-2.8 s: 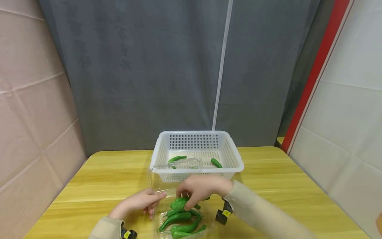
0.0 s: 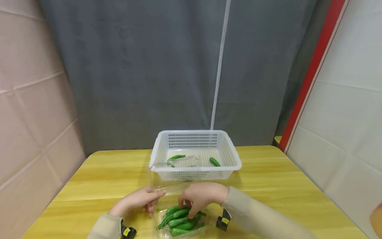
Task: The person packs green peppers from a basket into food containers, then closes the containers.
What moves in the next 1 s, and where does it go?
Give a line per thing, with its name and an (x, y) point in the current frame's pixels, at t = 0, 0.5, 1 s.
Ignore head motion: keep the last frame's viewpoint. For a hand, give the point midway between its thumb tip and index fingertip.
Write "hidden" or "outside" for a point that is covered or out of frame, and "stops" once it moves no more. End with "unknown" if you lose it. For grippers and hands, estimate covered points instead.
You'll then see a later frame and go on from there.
right hand: (186, 216) (196, 189) (209, 157)

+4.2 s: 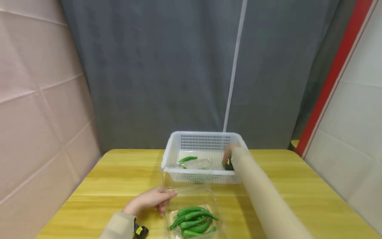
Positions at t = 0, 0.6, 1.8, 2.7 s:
long thick green pepper: hidden (224, 166) (223, 162) (226, 155)
right hand: (226, 163) (224, 164) (220, 162) (221, 153)

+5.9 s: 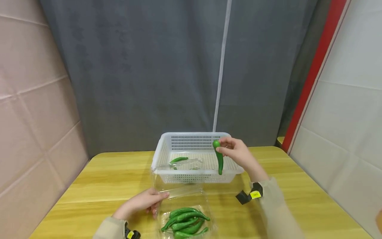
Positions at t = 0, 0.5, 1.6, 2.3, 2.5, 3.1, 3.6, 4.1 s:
long thick green pepper: (220, 157) (214, 167) (185, 205) (188, 223) (188, 224) (190, 227) (185, 226) (185, 226)
right hand: (217, 148) (209, 159) (182, 209) (184, 225) (184, 225) (186, 224) (207, 192) (212, 184)

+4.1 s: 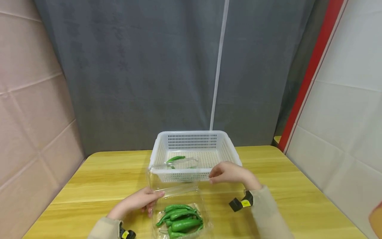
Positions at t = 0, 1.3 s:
left hand: (155, 202) (147, 201)
right hand: (210, 182) (206, 160)

